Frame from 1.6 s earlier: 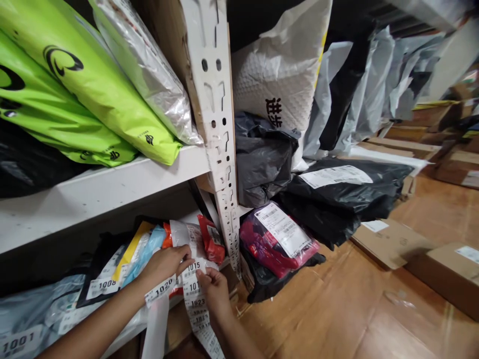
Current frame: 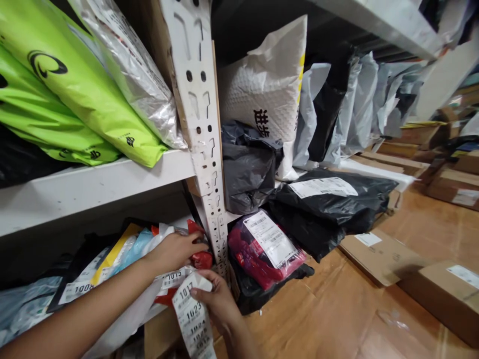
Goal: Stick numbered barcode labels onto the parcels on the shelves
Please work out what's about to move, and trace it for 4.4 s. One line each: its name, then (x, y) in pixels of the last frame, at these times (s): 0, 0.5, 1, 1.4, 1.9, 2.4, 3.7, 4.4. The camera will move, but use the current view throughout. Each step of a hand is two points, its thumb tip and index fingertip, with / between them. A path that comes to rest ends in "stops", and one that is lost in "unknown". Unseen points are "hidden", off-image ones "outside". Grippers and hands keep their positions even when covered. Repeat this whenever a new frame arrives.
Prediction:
strip of numbered barcode labels: (195, 321) (195, 308) (192, 308) (200, 314) (196, 319) (206, 323) (216, 321) (217, 318)
white label numbered 1020: (145, 293) (153, 277) (158, 278) (164, 274) (172, 282) hidden hidden hidden
white label numbered 1017: (185, 292) (197, 267) (187, 273) (195, 265) (195, 269) (195, 269) hidden hidden
white label numbered 1024: (197, 330) (194, 302) (190, 299) (200, 303) (194, 307) (205, 305) (216, 294) (217, 292)
left hand: (186, 256)/(197, 253) (190, 264)/(189, 269) (192, 264)/(186, 266) (194, 259)/(189, 261) (194, 260)/(193, 259) (193, 260)/(193, 258) (199, 269)/(198, 261) (197, 270)/(204, 257)
right hand: (191, 293)/(194, 277) (203, 267)/(201, 269) (193, 269)/(194, 274) (203, 266)/(203, 277) (197, 272)/(195, 279) (196, 288)/(198, 291) (212, 272)/(212, 273) (214, 270)/(215, 274)

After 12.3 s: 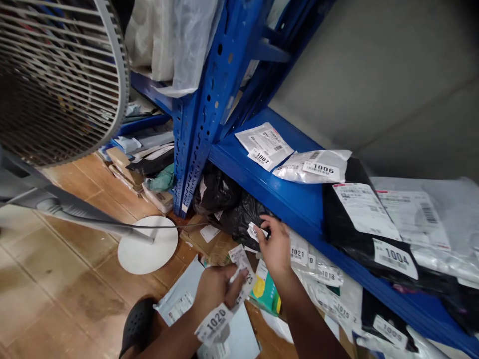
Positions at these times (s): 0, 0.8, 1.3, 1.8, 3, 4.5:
strip of numbered barcode labels: (242, 277) (211, 224) (209, 220) (214, 227) (218, 218) (223, 209)
white label numbered 1020: (215, 323) (189, 269) (179, 247) (183, 249) (194, 230) (208, 228)
left hand: (242, 265)/(234, 284) (209, 219)/(204, 222) (206, 216)/(202, 218) (211, 223)/(206, 226) (219, 201)/(219, 202) (223, 203)/(220, 206)
right hand: (258, 224)/(257, 218) (239, 227)/(232, 215) (241, 228)/(234, 216) (235, 234)/(230, 227) (232, 202)/(224, 199) (233, 194)/(235, 192)

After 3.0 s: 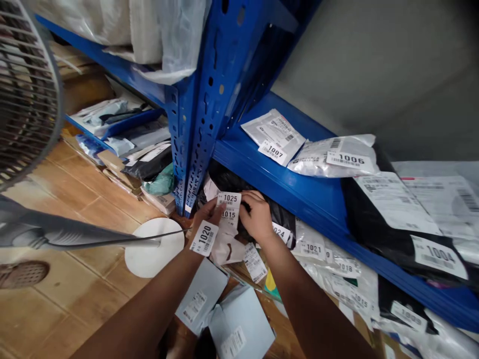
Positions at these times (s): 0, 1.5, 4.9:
strip of numbered barcode labels: (228, 221) (232, 210) outside
white label numbered 1020: (204, 237) (217, 232) (193, 355)
left hand: (227, 204)/(227, 203) (230, 203)/(227, 207) outside
right hand: (242, 202)/(233, 200) (242, 194)/(243, 191) outside

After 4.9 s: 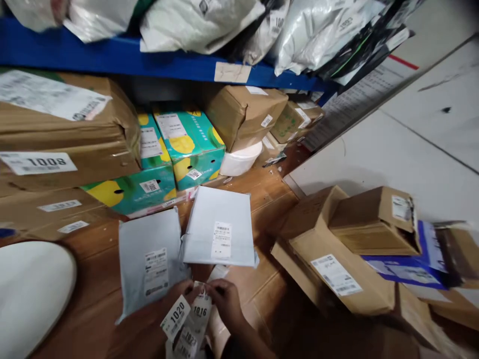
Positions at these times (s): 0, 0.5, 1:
strip of numbered barcode labels: (195, 324) (200, 315) (196, 322)
left hand: (201, 286)/(196, 298) (207, 286)/(208, 292) (208, 293)/(212, 281)
right hand: (204, 284)/(205, 289) (214, 277)/(215, 279) (218, 274)/(216, 276)

